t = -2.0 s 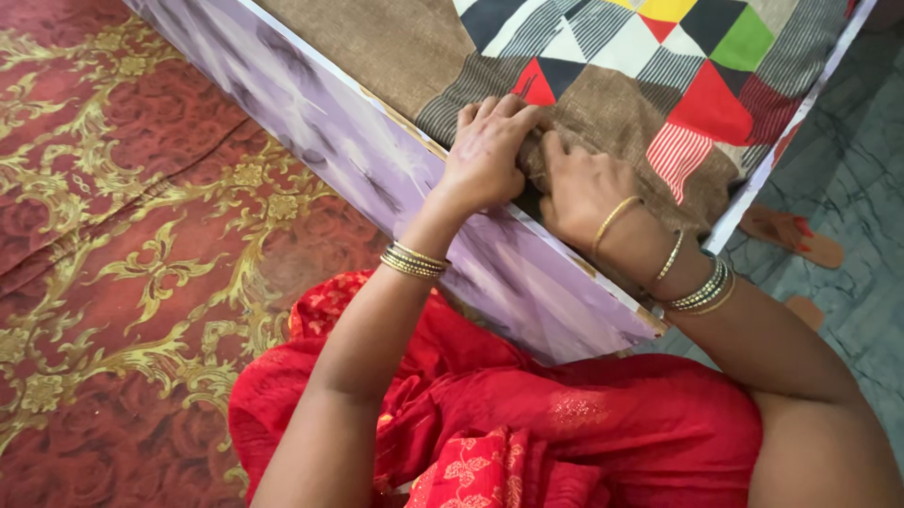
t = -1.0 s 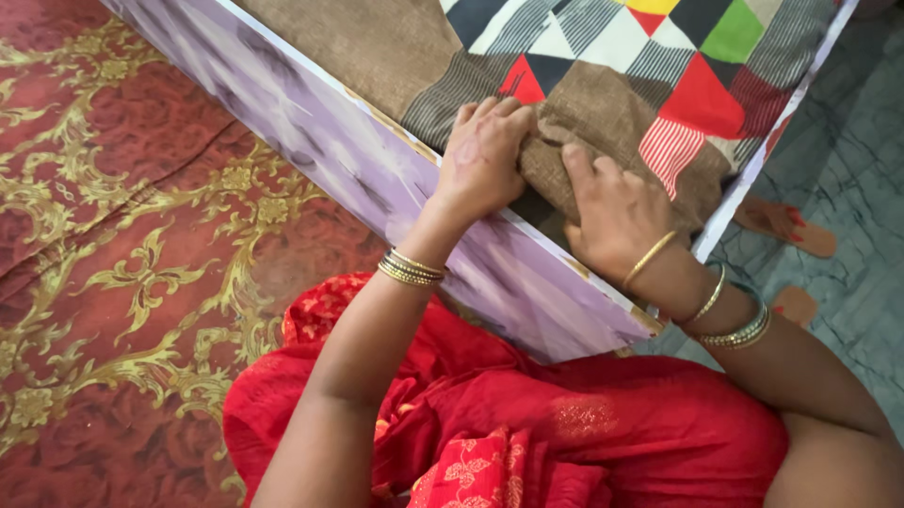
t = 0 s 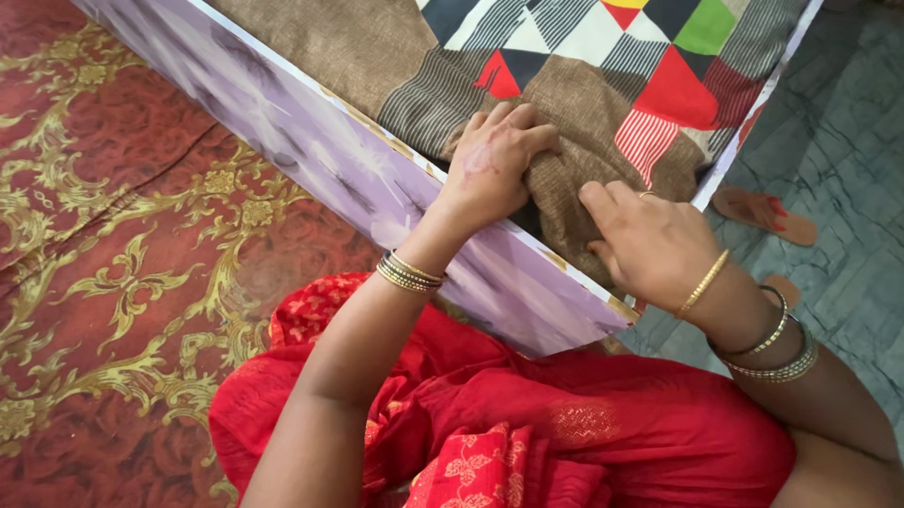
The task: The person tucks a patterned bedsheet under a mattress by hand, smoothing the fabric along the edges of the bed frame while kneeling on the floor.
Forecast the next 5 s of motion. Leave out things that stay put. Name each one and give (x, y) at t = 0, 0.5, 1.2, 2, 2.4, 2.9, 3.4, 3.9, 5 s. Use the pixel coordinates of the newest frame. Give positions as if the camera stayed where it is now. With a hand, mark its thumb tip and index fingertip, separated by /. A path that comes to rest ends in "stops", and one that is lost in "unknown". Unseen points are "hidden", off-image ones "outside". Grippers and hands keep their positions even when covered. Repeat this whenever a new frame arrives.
left hand: (522, 167)/(554, 148) (567, 209)/(592, 174) (563, 195)/(594, 146) (579, 203)/(604, 169) (583, 213)/(631, 152) (573, 229)/(636, 193) (581, 221)/(632, 188) (559, 220)/(584, 181) (538, 211)/(554, 191)
right hand: (593, 245)/(597, 206) (593, 240)/(602, 205) (594, 215)/(601, 158) (629, 211)/(622, 153) (629, 187)/(622, 138) (641, 188)/(634, 143) (600, 219)/(601, 162) (593, 222)/(598, 173) (596, 230)/(589, 204)

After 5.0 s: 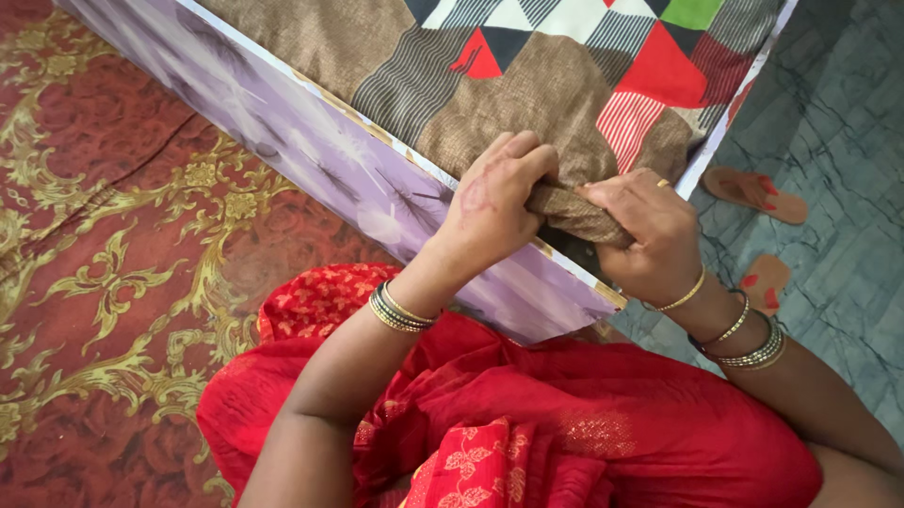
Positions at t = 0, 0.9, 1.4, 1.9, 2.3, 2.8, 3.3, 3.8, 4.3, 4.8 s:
patterned bedsheet covering a mattress: (544, 59) (543, 57) (550, 59) (549, 62) (548, 64) (554, 62) (549, 57) (546, 71) (528, 79) (524, 78)
left hand: (533, 199)/(549, 178) (546, 203)/(552, 171) (523, 201)/(532, 169) (545, 228)/(540, 181) (559, 228)/(532, 207) (558, 222)/(524, 212) (643, 146)/(629, 112) (692, 168)/(671, 95) (689, 124)/(676, 99) (704, 57)/(670, 51)
right hand: (594, 218)/(586, 191) (568, 229)/(565, 195) (577, 230)/(572, 190) (576, 237)/(570, 198) (577, 261)/(562, 215) (617, 264)/(575, 247) (610, 265)/(581, 257) (605, 251)/(592, 245) (743, 75)/(751, 70) (683, 91)/(702, 70)

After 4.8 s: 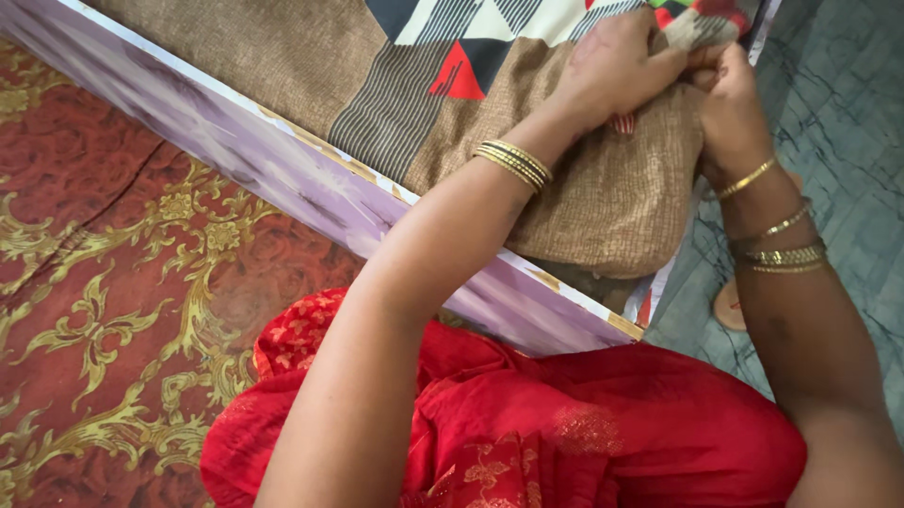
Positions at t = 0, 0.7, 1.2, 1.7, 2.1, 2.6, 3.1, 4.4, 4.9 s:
left hand: (685, 50)/(648, 42) (688, 58)/(664, 46) (684, 57)/(664, 43) (708, 97)/(656, 50) (687, 82)/(665, 37) (691, 78)/(673, 48) (693, 130)/(671, 95) (681, 188)/(682, 112) (681, 184)/(693, 106)
right hand: (664, 85)/(683, 61) (657, 64)/(634, 56) (691, 87)/(691, 59) (643, 107)/(628, 84) (644, 106)/(625, 95) (650, 97)/(627, 93) (719, 71)/(711, 72) (663, 92)/(675, 83) (687, 82)/(714, 51)

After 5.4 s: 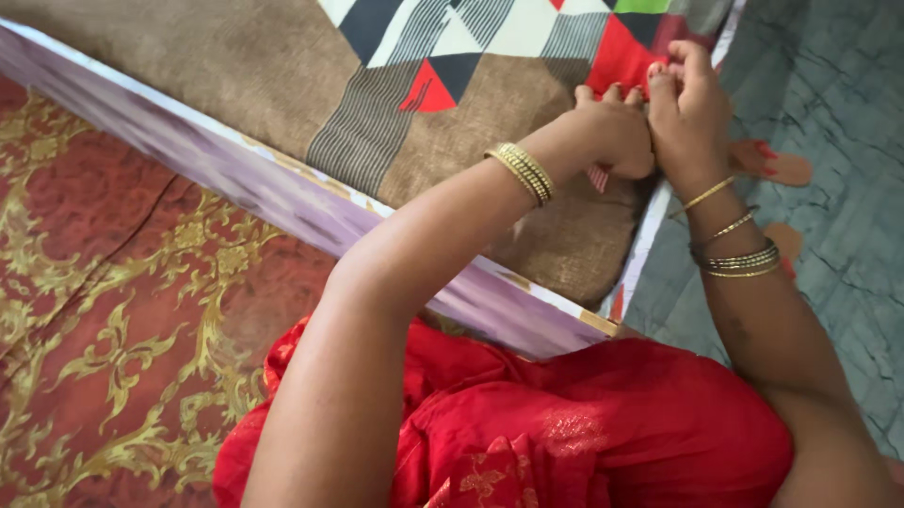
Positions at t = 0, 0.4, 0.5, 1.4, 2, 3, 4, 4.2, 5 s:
left hand: (641, 163)/(653, 107) (654, 118)/(663, 69) (651, 120)/(659, 65) (655, 83)/(663, 41) (659, 81)/(662, 47) (661, 123)/(654, 90) (669, 133)/(665, 95) (672, 166)/(663, 80) (635, 145)/(651, 95)
right hand: (659, 71)/(673, 47) (667, 68)/(688, 52) (659, 67)/(682, 50) outside/(685, 6) outside (653, 40)/(681, 13) (658, 44)/(670, 52) (664, 44)/(673, 40) (641, 18)/(685, 6)

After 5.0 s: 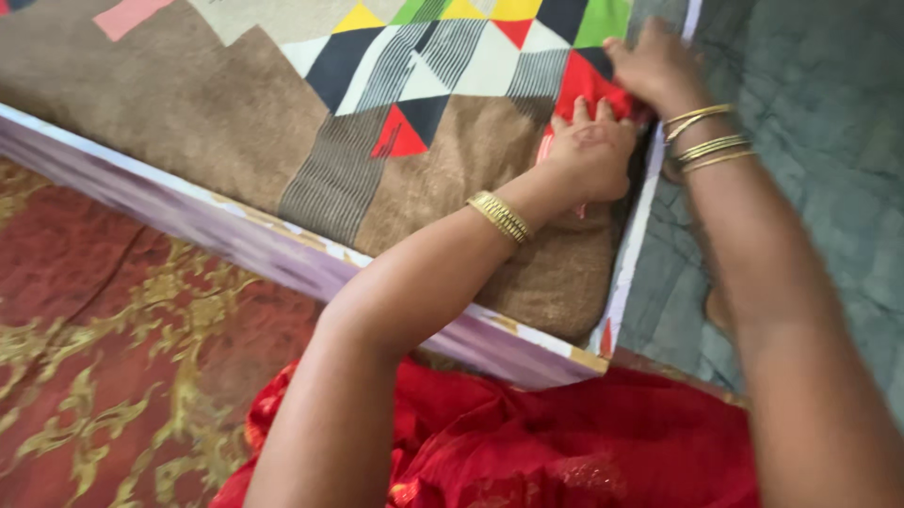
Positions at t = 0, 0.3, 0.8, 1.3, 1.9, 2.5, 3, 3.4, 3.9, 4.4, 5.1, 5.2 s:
left hand: (613, 176)/(623, 125) (633, 149)/(633, 130) (651, 135)/(650, 123) (654, 138)/(653, 125) (632, 184)/(635, 152) (619, 155)/(593, 97) (606, 187)/(607, 117) (598, 190)/(597, 114) (571, 141)/(586, 105) (569, 180)/(563, 144) stops
right hand: (607, 48)/(648, 32) (633, 16)/(673, 9) (653, 9)/(659, 3) (635, 15)/(634, 12) (636, 40)/outside (625, 60)/(634, 62) (624, 146)/(628, 120) (611, 138)/(620, 117) (584, 162)/(596, 152) (603, 269)/(579, 230) (614, 295)/(583, 262) (605, 277)/(579, 254)

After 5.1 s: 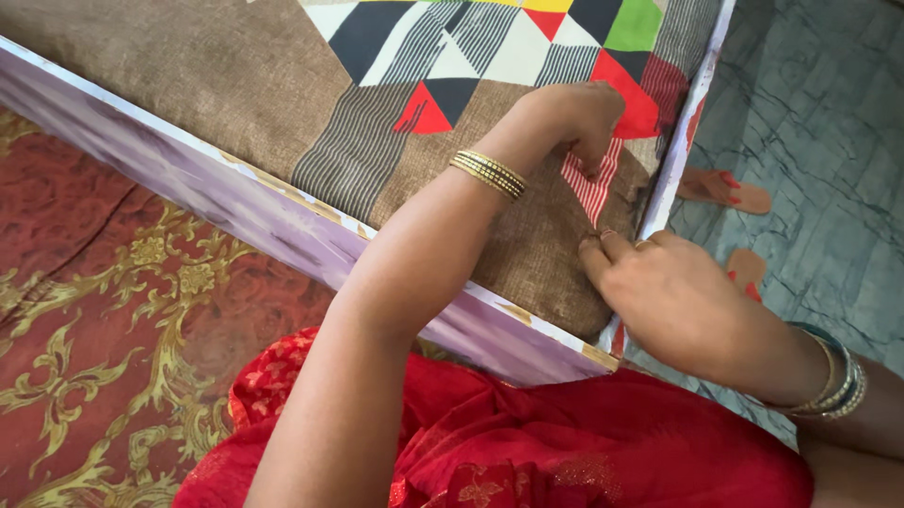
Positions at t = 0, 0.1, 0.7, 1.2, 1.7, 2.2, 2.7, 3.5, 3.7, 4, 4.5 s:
left hand: (585, 178)/(580, 146) (586, 178)/(581, 143) (659, 160)/(595, 145) (631, 166)/(620, 127) (619, 113)/(614, 97) (647, 77)/(636, 55) (647, 81)/(635, 62) (667, 76)/(646, 59) (673, 63)/(653, 58) (672, 69)/(650, 64) (673, 84)/(651, 74)
right hand: (631, 290)/(603, 255) (624, 272)/(598, 247) (586, 263)/(583, 214) (611, 223)/(592, 208) (618, 174)/(608, 134) (595, 111)/(574, 105) (591, 124)/(566, 129) (597, 118)/(572, 124) (585, 99)/(560, 104) (583, 103)/(558, 108) (612, 150)/(592, 147)

